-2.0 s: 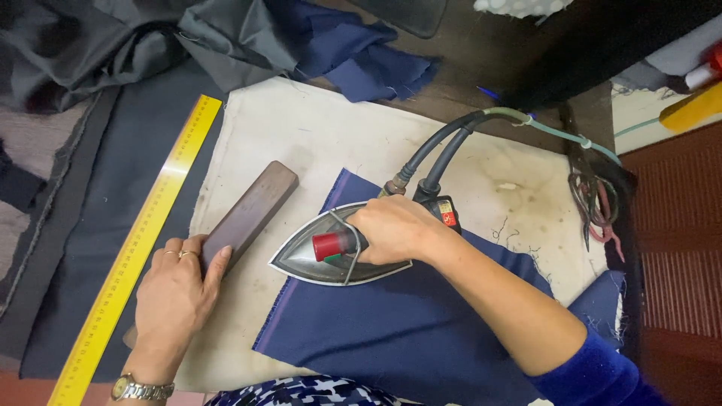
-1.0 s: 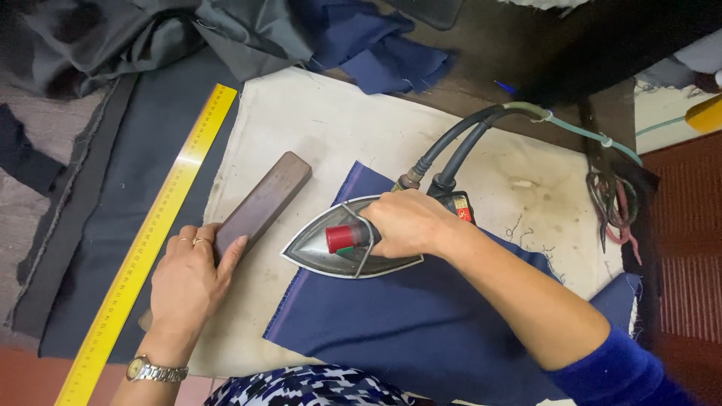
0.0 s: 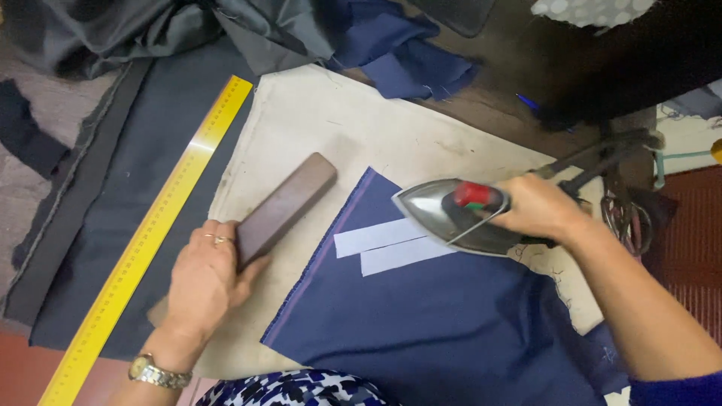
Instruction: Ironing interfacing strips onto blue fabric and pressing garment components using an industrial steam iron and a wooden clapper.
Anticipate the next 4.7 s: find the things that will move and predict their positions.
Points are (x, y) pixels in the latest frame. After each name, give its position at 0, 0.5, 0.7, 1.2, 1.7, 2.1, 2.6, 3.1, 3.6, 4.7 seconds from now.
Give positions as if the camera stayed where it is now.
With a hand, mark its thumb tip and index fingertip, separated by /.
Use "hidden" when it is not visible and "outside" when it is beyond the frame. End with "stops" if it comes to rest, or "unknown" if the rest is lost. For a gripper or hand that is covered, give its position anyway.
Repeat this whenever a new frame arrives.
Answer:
steam iron: (479, 217) (532, 193) (529, 195) (526, 194) (525, 190) (523, 193) (524, 190) (525, 191) (525, 190) (516, 174)
wooden clapper: (248, 237) (393, 235) (393, 236) (405, 254) (397, 222) (394, 236) (404, 244) (403, 231) (407, 259) (405, 266)
left hand: (267, 265)/(237, 230) (389, 254)/(388, 219) (392, 257)/(389, 217) (401, 271)/(403, 231) (383, 246)/(392, 207) (386, 255)/(393, 214) (400, 262)/(405, 218) (391, 256)/(397, 211) (399, 276)/(405, 236) (390, 283)/(395, 245)
right hand: (483, 217)/(495, 212) (529, 174)/(547, 176) (527, 174)/(546, 174) (526, 172)/(547, 173) (529, 171)/(547, 173) (528, 172)/(548, 173) (527, 172)/(547, 173) (529, 171)/(548, 173) (527, 169)/(551, 178) (599, 218)/(611, 211)

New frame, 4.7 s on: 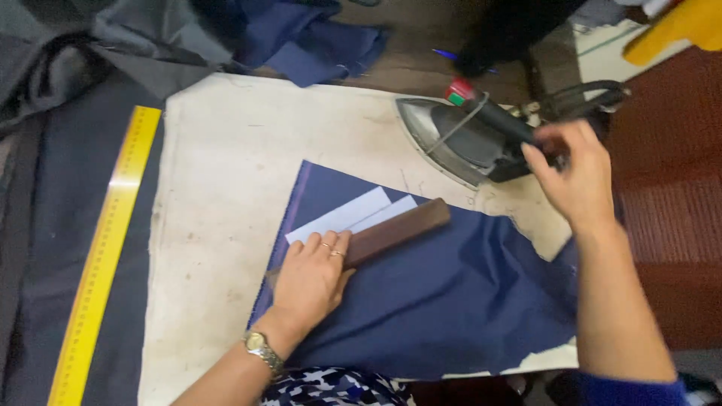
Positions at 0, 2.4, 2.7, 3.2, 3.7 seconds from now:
wooden clapper: (359, 247) (100, 183) stops
blue fabric piece with two interfacing strips: (412, 282) outside outside outside outside
left hand: (350, 266)/(346, 229) outside outside outside outside
right hand: (526, 149)/(535, 139) (55, 346)/(60, 335) outside outside outside/(26, 273)

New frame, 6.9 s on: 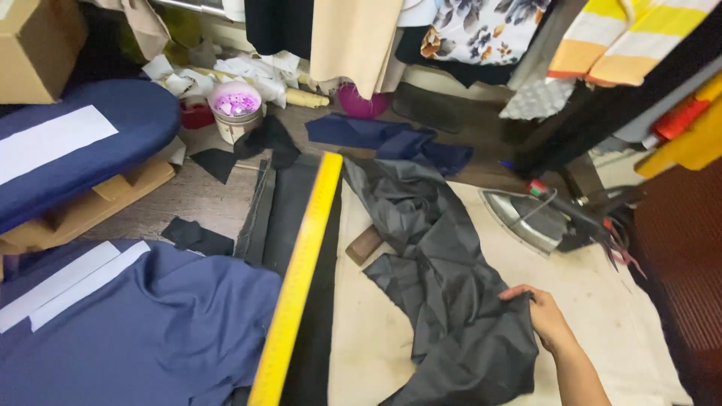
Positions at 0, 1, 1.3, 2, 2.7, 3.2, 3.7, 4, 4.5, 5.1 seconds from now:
long yellow ruler: hidden hidden hidden (172, 326) (179, 279) (225, 254) stops
crumpled dark gray fabric: (446, 282) (438, 242) (438, 242) (410, 222) (333, 127) stops
right hand: (517, 299)/(504, 296) (573, 216)/(576, 202) (546, 211)/(551, 195) (458, 241)/(442, 233) (220, 227)/(213, 205) unknown

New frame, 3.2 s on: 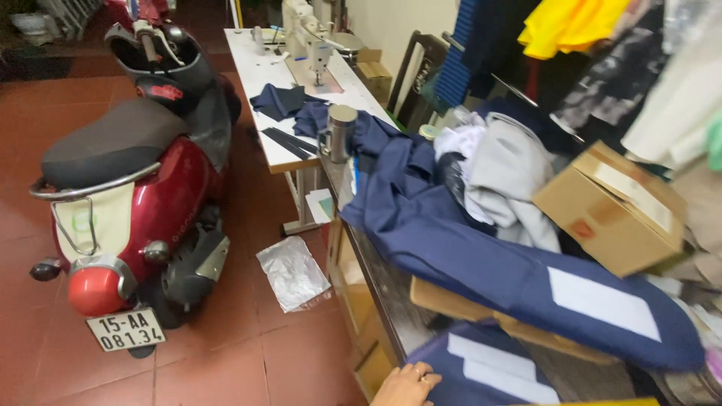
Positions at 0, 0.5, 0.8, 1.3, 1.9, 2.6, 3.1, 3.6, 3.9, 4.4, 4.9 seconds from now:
white interfacing rectangle: (604, 303) (604, 303) (604, 303) (604, 303) (604, 303) (587, 313) (616, 215) (633, 191) (626, 193) stops
left hand: (428, 401)/(439, 374) (334, 233)/(341, 228) (347, 200)/(353, 195) (369, 182)/(367, 177) (375, 237)/(400, 206) (471, 273)/(480, 259) (543, 279)/(535, 217) (523, 269)/(528, 227) (458, 290)/(474, 267) (438, 280)/(451, 281) (449, 276)/(448, 279)

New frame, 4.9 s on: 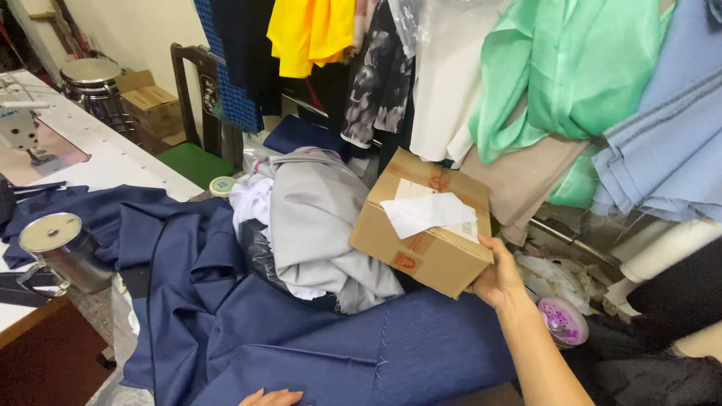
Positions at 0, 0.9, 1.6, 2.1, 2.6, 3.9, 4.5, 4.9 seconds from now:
white interfacing rectangle: (429, 213) (329, 126) (357, 142) hidden hidden hidden hidden hidden
cardboard box: (423, 223) (334, 149) (332, 162) (332, 162) (332, 162) hidden hidden hidden
long blue trouser panel: (259, 355) (259, 355) (262, 381) (281, 368) (357, 343) outside outside outside
left hand: outside/(302, 397) outside/(316, 405) outside/(310, 402) outside/(294, 357) (252, 297)/(264, 285) outside outside outside
right hand: (480, 240)/(470, 237) (382, 146)/(376, 167) (417, 278)/(409, 285) (374, 359)/(370, 358) (635, 358)/(658, 357) outside outside outside

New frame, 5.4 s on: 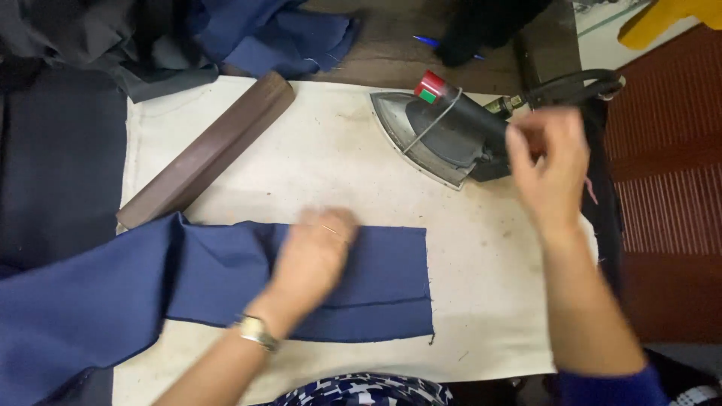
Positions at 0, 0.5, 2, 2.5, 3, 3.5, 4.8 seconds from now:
steam iron: (446, 135) (450, 137) (386, 229) (481, 220) (467, 135) stops
wooden clapper: (206, 152) (206, 152) (205, 152) (224, 154) (352, 226) (228, 145) (213, 178)
long blue trouser panel: (197, 282) (193, 292) (193, 292) (193, 292) (193, 292) (193, 292) (180, 278)
left hand: (342, 240)/(352, 224) (317, 270)/(294, 225) (222, 177)/(193, 135) (240, 183)/(222, 137) (353, 247)/(365, 210) (239, 186)/(246, 145) outside/(34, 371)
right hand: (509, 129)/(515, 125) (437, 104)/(454, 131) (355, 236)/(403, 237) (450, 211)/(499, 232) (443, 77)/(472, 123) (405, 302)/(403, 280) (454, 270)/(446, 267)

